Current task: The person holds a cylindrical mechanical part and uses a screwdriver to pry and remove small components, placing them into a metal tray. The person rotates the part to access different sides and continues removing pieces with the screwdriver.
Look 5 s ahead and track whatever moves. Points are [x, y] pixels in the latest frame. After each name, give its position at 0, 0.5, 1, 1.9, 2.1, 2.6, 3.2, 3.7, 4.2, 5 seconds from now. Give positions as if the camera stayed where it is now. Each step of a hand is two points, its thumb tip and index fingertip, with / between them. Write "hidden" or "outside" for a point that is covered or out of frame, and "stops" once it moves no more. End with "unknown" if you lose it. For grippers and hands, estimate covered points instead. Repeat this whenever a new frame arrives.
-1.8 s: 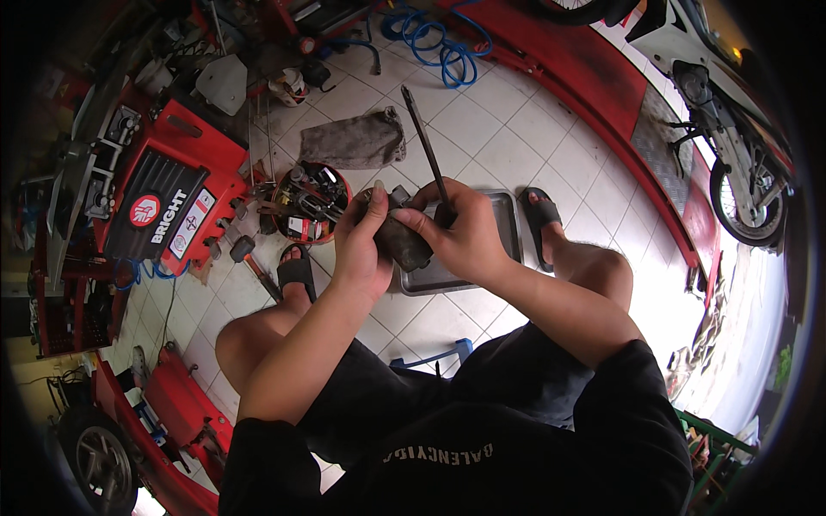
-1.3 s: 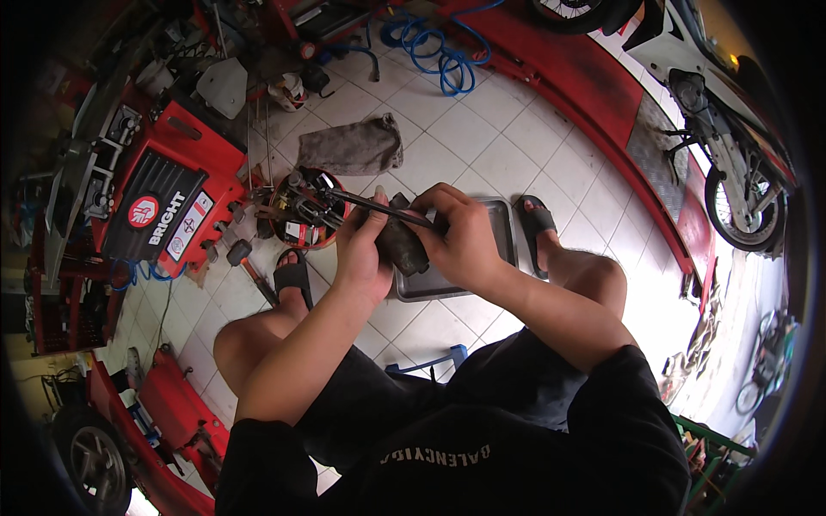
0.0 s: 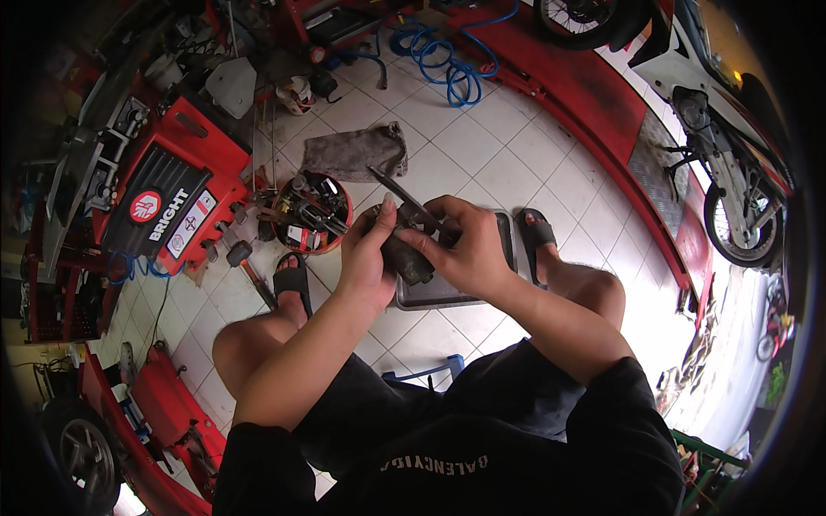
dark cylindrical starter motor: [404, 250] [405, 249] [403, 250] [398, 246] [366, 217] [326, 213] [325, 214] [326, 216] [335, 219] [351, 225]
long screwdriver with red handle: [416, 206] [417, 196] [427, 184] [427, 186] [433, 200] [403, 239] [403, 247] [402, 250] [404, 248] [411, 245]
left hand: [384, 200]/[395, 210] [388, 201]/[391, 208] [393, 205]/[390, 208] [380, 199]/[383, 203] [327, 173]/[356, 181] [286, 168]/[301, 172] [291, 171]/[301, 176] [300, 173]/[306, 176] [321, 179]/[310, 175] [339, 185]/[328, 181]
right hand: [411, 232]/[425, 223] [411, 234]/[428, 225] [411, 230]/[428, 226] [415, 226]/[422, 222] [431, 229]/[427, 229] [426, 262]/[436, 265] [413, 267]/[428, 257] [406, 261]/[411, 262] [408, 255]/[411, 255] [408, 247]/[414, 260]

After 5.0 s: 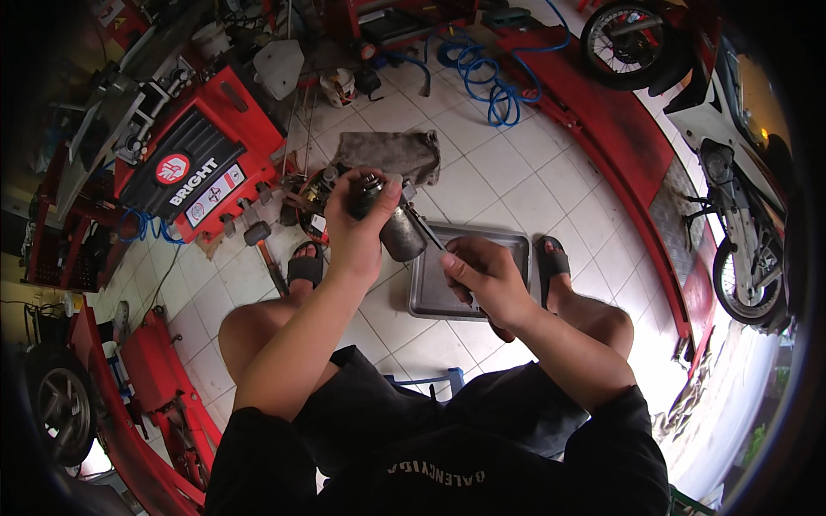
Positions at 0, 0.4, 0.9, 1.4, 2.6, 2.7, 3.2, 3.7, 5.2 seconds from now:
dark cylindrical starter motor: [394, 224] [399, 225] [397, 224] [398, 224] [408, 229] [409, 230] [409, 230] [435, 259] [383, 212]
long screwdriver with red handle: [447, 254] [451, 265] [454, 270] [454, 276] [460, 264] [457, 264] [459, 276] [463, 295] [475, 274]
left hand: [391, 184]/[378, 178] [395, 182]/[385, 180] [397, 181]/[384, 174] [395, 181]/[385, 176] [413, 189]/[396, 179] [411, 188]/[397, 178] [412, 188]/[398, 179] [454, 229]/[433, 206] [363, 153]/[376, 165]
right hand: [445, 256]/[447, 268] [445, 253]/[440, 268] [447, 262]/[447, 252] [448, 267]/[446, 252] [456, 255]/[451, 252] [455, 258]/[451, 252] [453, 263]/[449, 260] [458, 230]/[447, 251] [481, 280]/[483, 276]

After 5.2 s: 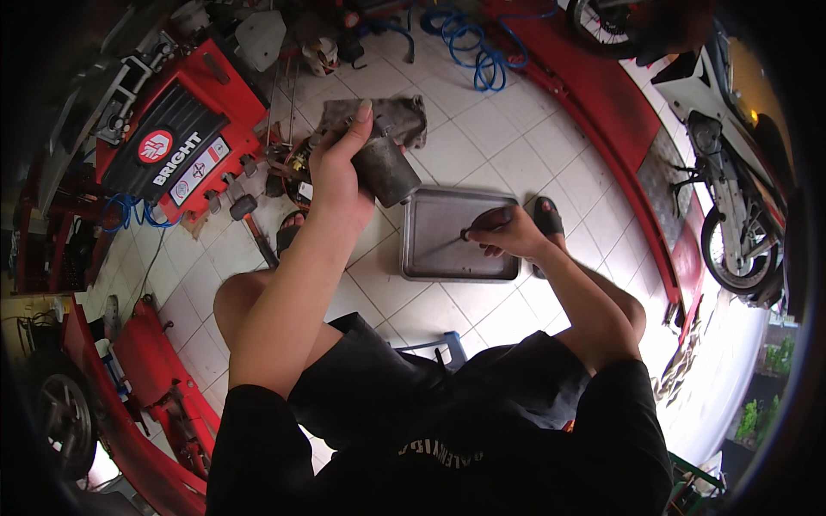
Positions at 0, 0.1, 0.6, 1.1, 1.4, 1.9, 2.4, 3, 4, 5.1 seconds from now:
dark cylindrical starter motor: [379, 165] [378, 160] [361, 162] [350, 154] [350, 157] [353, 158] [358, 155] [351, 160] [339, 170] [405, 202]
long screwdriver with red handle: [470, 232] [482, 183] [497, 138] [445, 189] [446, 197] [448, 200] [450, 203] [447, 224] [468, 243] [484, 193]
left hand: [360, 106]/[372, 119] [350, 102]/[365, 114] [329, 109]/[355, 121] [320, 107]/[335, 116] [317, 110]/[329, 114] [322, 107]/[335, 118] [327, 108]/[337, 114] [320, 112]/[331, 117] [312, 124]/[325, 125] [373, 145]/[423, 152]
right hand: [476, 237]/[478, 234] [509, 191]/[494, 189] [571, 201]/[503, 151] [477, 234]/[468, 193] [475, 237]/[467, 197] [474, 240]/[466, 198] [469, 243]/[465, 198] [494, 244]/[455, 235] [473, 264]/[477, 260] [485, 219]/[488, 212]

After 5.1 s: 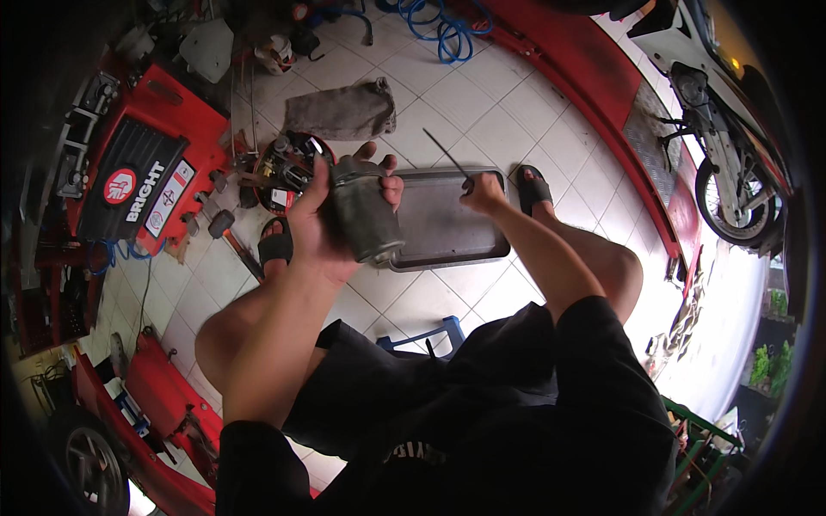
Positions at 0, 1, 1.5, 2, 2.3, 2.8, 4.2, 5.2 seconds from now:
dark cylindrical starter motor: [364, 210] [403, 224] [429, 251] [431, 204] [420, 192] [366, 168] [415, 246] [415, 253]
long screwdriver with red handle: [461, 170] [446, 204] [433, 206] [468, 187] [472, 175] [487, 184] [547, 193] [460, 267]
left hand: [315, 155]/[376, 150] [445, 256]/[407, 168] [459, 290]/[459, 210] [468, 256]/[404, 191] [455, 238]/[378, 169] [320, 168]/[336, 126] [394, 219]/[408, 169] [407, 221]/[416, 176]
right hand: [465, 197]/[468, 190] [418, 209]/[412, 219] [415, 223]/[399, 215] [447, 171]/[425, 180] [450, 161]/[434, 176] [418, 209]/[418, 212] [442, 235]/[452, 216] [443, 245]/[450, 222]

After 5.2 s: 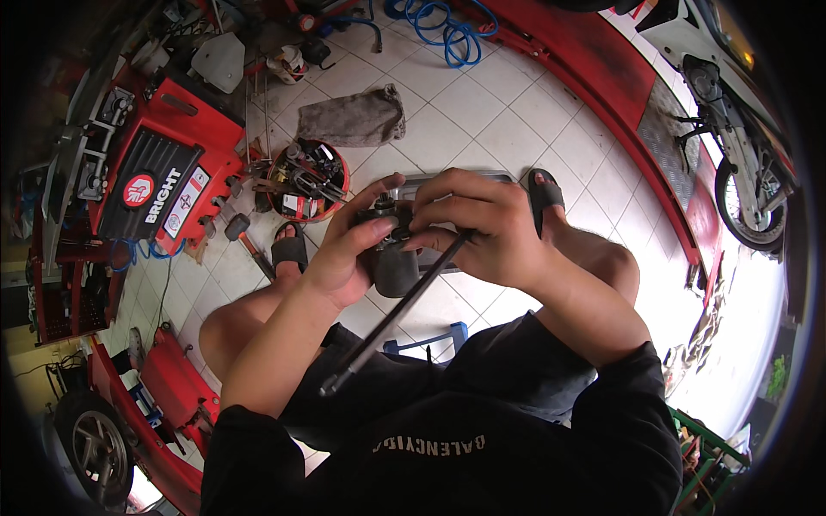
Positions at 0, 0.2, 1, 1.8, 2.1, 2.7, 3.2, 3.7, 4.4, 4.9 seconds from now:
long screwdriver with red handle: [435, 270] [434, 268] [435, 285] [435, 282] [430, 279] [436, 284] stops
left hand: [384, 223]/[400, 179] [385, 226]/[403, 182] [377, 219]/[414, 197] [375, 220]/[411, 196] [378, 221]/[408, 190] [383, 229]/[412, 191] [383, 234]/[405, 186] [382, 236]/[411, 191] stops
right hand: [420, 247]/[424, 223] [417, 252]/[426, 223] [414, 257]/[415, 224] [418, 251]/[424, 228] [432, 250]/[424, 224] [428, 253]/[424, 233] [418, 254]/[425, 232] [418, 261]/[428, 235] [415, 269]/[420, 237] [420, 258]/[429, 237]

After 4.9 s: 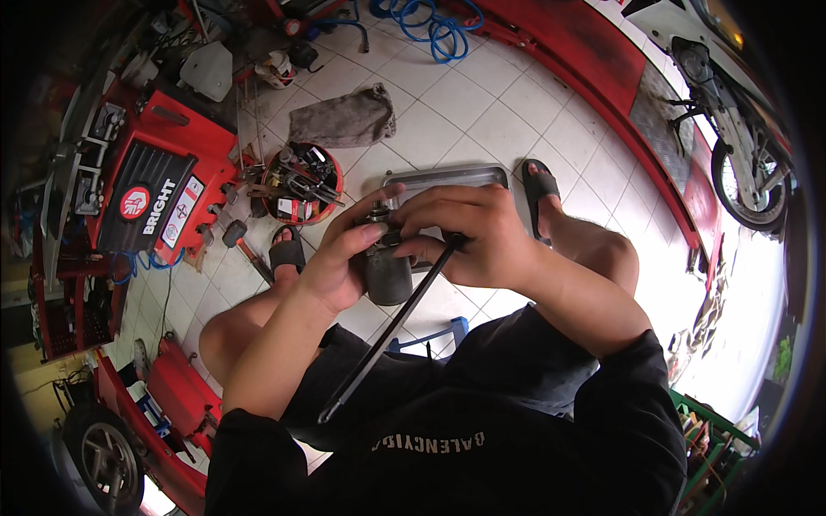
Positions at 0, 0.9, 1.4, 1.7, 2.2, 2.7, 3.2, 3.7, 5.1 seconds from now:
long screwdriver with red handle: [429, 279] [421, 277] [431, 284] [427, 280] [444, 288] [444, 289] [428, 289] [436, 287] [411, 277]

